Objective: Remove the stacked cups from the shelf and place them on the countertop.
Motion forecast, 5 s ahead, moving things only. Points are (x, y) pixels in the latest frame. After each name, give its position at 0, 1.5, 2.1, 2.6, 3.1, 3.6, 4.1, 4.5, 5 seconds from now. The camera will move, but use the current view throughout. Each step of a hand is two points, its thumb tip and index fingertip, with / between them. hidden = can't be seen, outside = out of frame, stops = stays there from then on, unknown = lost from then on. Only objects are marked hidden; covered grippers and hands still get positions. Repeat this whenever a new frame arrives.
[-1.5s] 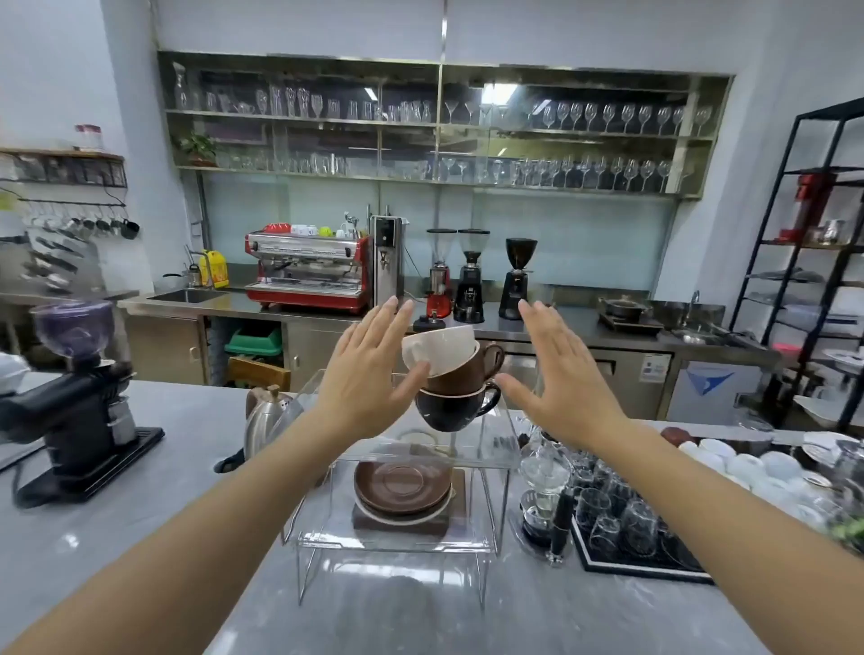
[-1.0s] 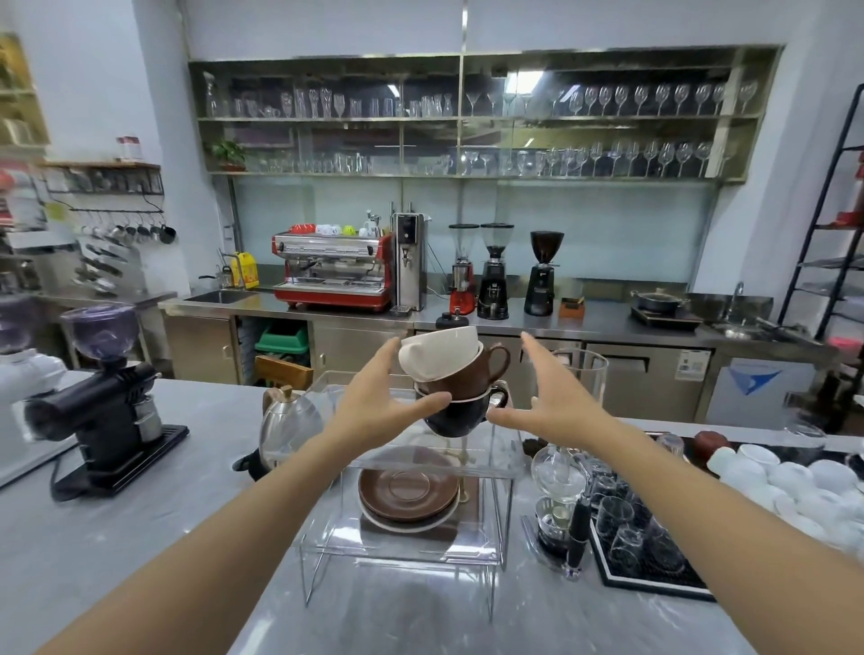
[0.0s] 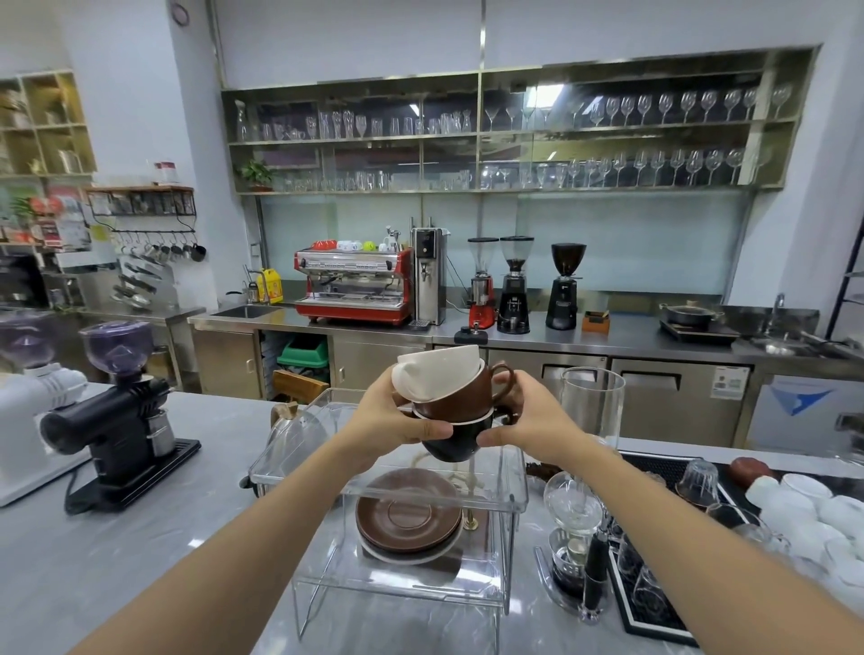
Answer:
white cup: (437, 373) (408, 357) (401, 553) outside outside outside outside outside outside
brown cup with white interior: (459, 398) (438, 411) (439, 648) outside outside outside outside outside outside
black cup with white interior: (455, 440) (433, 469) outside outside outside outside outside outside outside
left hand: (448, 436)/(428, 374) (419, 472)/(398, 368) outside/(383, 552) outside outside outside outside outside outside
right hand: (479, 447)/(488, 389) (465, 476)/(483, 381) outside/(485, 581) outside outside outside outside outside outside

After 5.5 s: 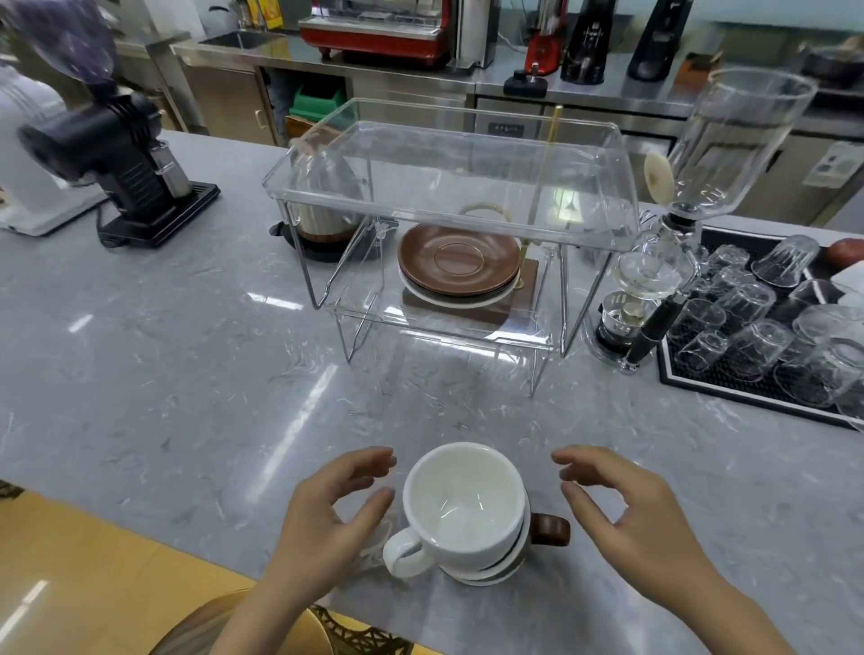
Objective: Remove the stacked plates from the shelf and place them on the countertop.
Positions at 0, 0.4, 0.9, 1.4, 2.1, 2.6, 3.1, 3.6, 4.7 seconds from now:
brown saucer: (459, 257) (459, 257) (459, 257) (458, 254) (458, 256) (448, 261) (437, 294) (459, 343) (716, 453)
black saucer: (459, 297) (459, 297) (459, 297) (455, 304) (454, 306) (445, 316) (437, 357) (456, 419) hidden
white saucer: (459, 305) (459, 305) hidden hidden hidden hidden hidden hidden (719, 565)
left hand: (386, 489)/(392, 455) (392, 395)/(397, 363) (406, 279)/(411, 254) (408, 240)/(392, 280) (415, 251)/(413, 271) (391, 267)/(391, 288) (372, 294)/(368, 309) (381, 353)/(370, 365) (612, 438)/(600, 453)
right hand: (564, 490)/(550, 460) (507, 401)/(499, 368) (479, 284)/(476, 256) (497, 257)/(510, 232) (499, 232)/(507, 236) (497, 268)/(496, 252) (489, 300)/(498, 273) (522, 351)/(538, 318) (801, 477)/(828, 436)

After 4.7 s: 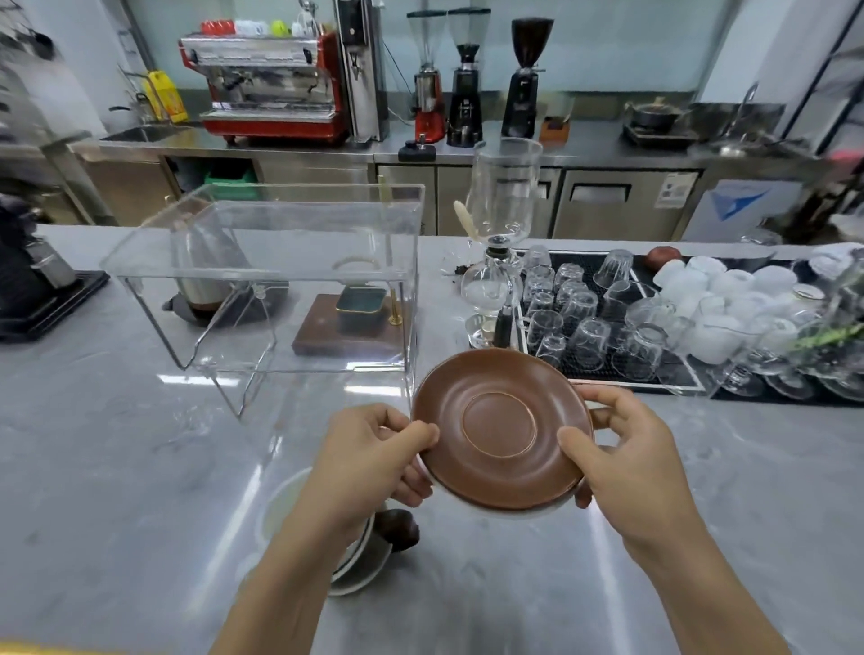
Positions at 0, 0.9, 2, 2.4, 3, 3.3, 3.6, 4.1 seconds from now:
brown saucer: (501, 427) (540, 522) (542, 544) stops
white saucer: (502, 515) (547, 608) (550, 630) stops
left hand: (428, 433)/(415, 446) (486, 532)/(481, 544) (490, 550)/(483, 558) (490, 553)/(479, 556) (488, 547)/(474, 576) (487, 546)/(476, 588) (489, 552)/(477, 588) (487, 554)/(476, 591)
right hand: (561, 433)/(563, 395) (589, 519)/(588, 485) (588, 545)/(588, 508) (587, 544)/(589, 509) (593, 538)/(594, 513) (609, 532)/(616, 550) (603, 540)/(623, 575) (600, 540)/(621, 575)

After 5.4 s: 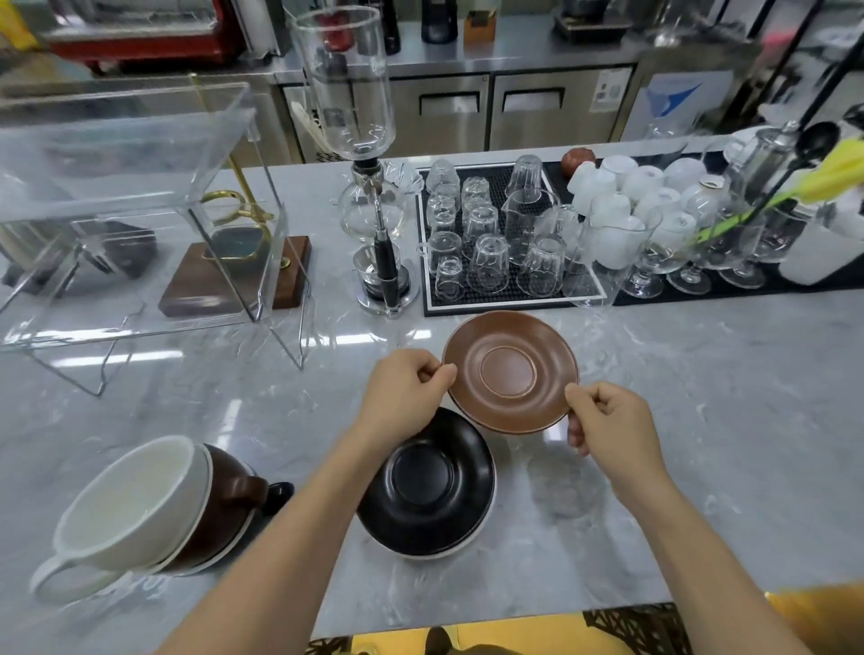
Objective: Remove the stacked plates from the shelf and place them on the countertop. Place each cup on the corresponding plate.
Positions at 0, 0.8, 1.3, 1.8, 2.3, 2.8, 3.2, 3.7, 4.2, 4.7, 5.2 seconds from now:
white cup: (132, 506) (132, 506) (132, 506) (132, 506) (132, 506) (132, 506) (134, 496) (106, 478) (244, 370) (297, 391) (292, 400)
brown saucer: (509, 371) (531, 387) stops
left hand: (449, 367)/(439, 390) (478, 372)/(461, 391) (479, 372)/(455, 391) (447, 376)/(447, 391) (210, 432)/(201, 451) (47, 521)/(5, 521) (105, 574)/(96, 475) (91, 564)/(79, 453) (237, 422)/(242, 348) (288, 438)/(281, 390) (279, 456)/(282, 384)
right hand: (568, 387)/(571, 417) (583, 407)/(586, 436) (577, 408)/(588, 439) (513, 396)/(517, 414) (279, 432)/(300, 435) (166, 487)/(196, 437) (132, 562)/(170, 423) (109, 554)/(163, 399) (253, 427)/(283, 321) (292, 436)/(332, 355) (291, 446)/(321, 368)

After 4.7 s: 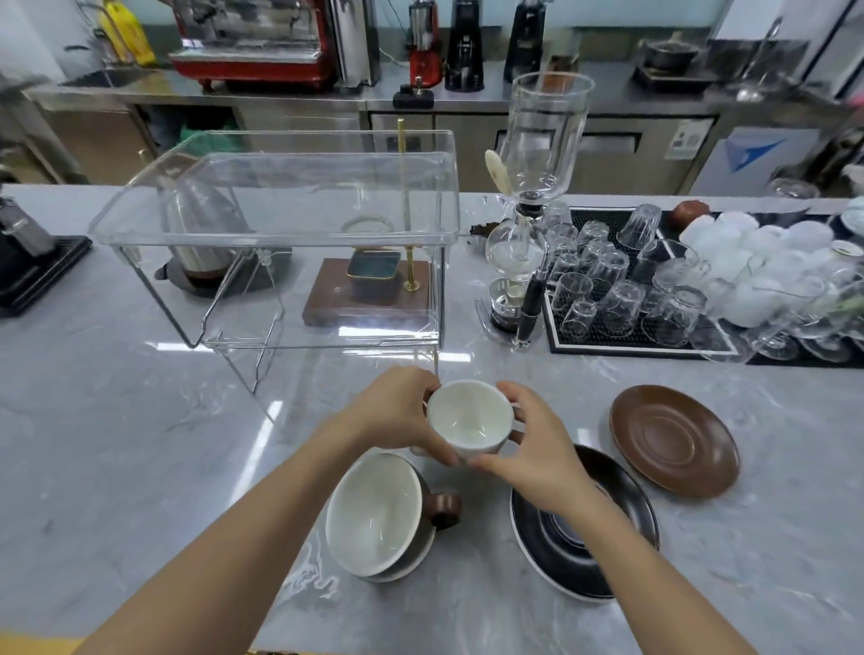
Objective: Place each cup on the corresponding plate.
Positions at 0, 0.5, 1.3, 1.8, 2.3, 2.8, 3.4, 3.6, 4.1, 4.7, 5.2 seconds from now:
brown cup with white interior: (377, 513) (377, 513) (377, 513) (377, 513) (372, 514) (375, 514) (379, 495) (391, 478) (478, 440) (636, 414) (688, 406)
left hand: (460, 463)/(440, 413) (443, 478)/(436, 407) (423, 440)/(418, 392) (350, 486)/(340, 426) (370, 593)/(345, 465) (374, 590)/(352, 471) (376, 572)/(356, 456) (385, 555)/(365, 439) (465, 520)/(455, 401) (635, 479)/(604, 376) (681, 457)/(662, 373)
right hand: (464, 461)/(492, 385) (455, 470)/(479, 396) (468, 459)/(492, 392) (472, 464)/(467, 429) (453, 515)/(444, 484) (450, 514)/(437, 493) (462, 495)/(446, 475) (478, 483)/(458, 467) (568, 457)/(556, 438) (715, 436)/(719, 424) (757, 429)/(760, 415)

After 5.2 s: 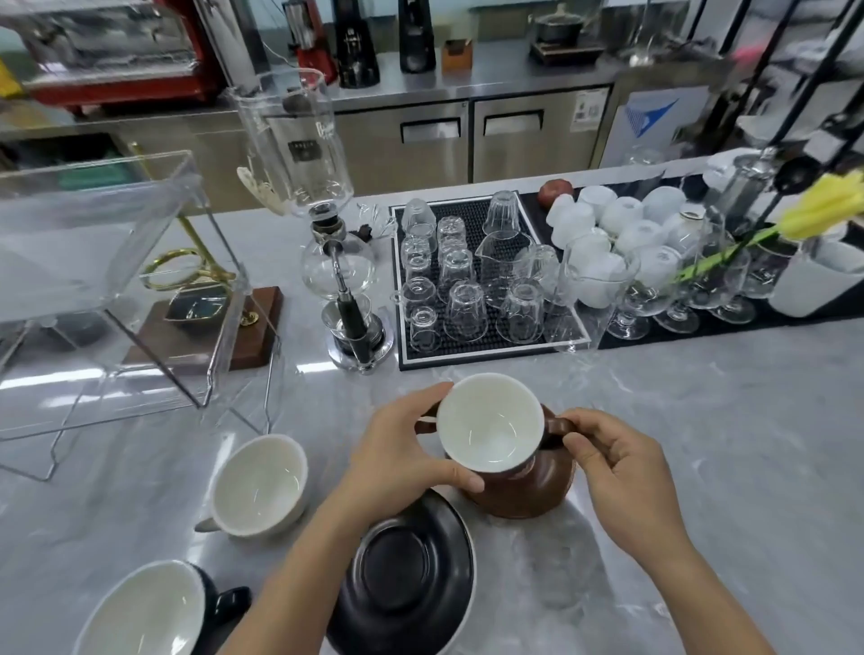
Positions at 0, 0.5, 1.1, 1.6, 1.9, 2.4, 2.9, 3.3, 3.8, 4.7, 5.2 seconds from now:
brown cup with white interior: (491, 425) (511, 425) (516, 433) stops
black cup with white interior: (149, 616) (149, 616) (149, 616) (149, 616) (149, 616) (149, 616) (149, 616) (149, 616) (138, 637) (179, 600) (341, 556)
left hand: (478, 489)/(466, 391) (498, 482)/(495, 396) (510, 487)/(486, 393) (438, 477)/(430, 431) (345, 529)/(347, 520) (216, 580)/(200, 591) (182, 611)/(159, 621) outside/(86, 604) outside/(79, 601) outside/(132, 564) outside/(313, 519)
right hand: (568, 437)/(553, 428) (581, 442)/(566, 427) (578, 452)/(567, 428) (560, 461)/(553, 437) (451, 510)/(432, 502) (340, 553)/(315, 555) (302, 580)/(283, 582) (233, 611)/(223, 579) (236, 608)/(225, 579) (301, 576)/(255, 569) (440, 558)/(412, 546)

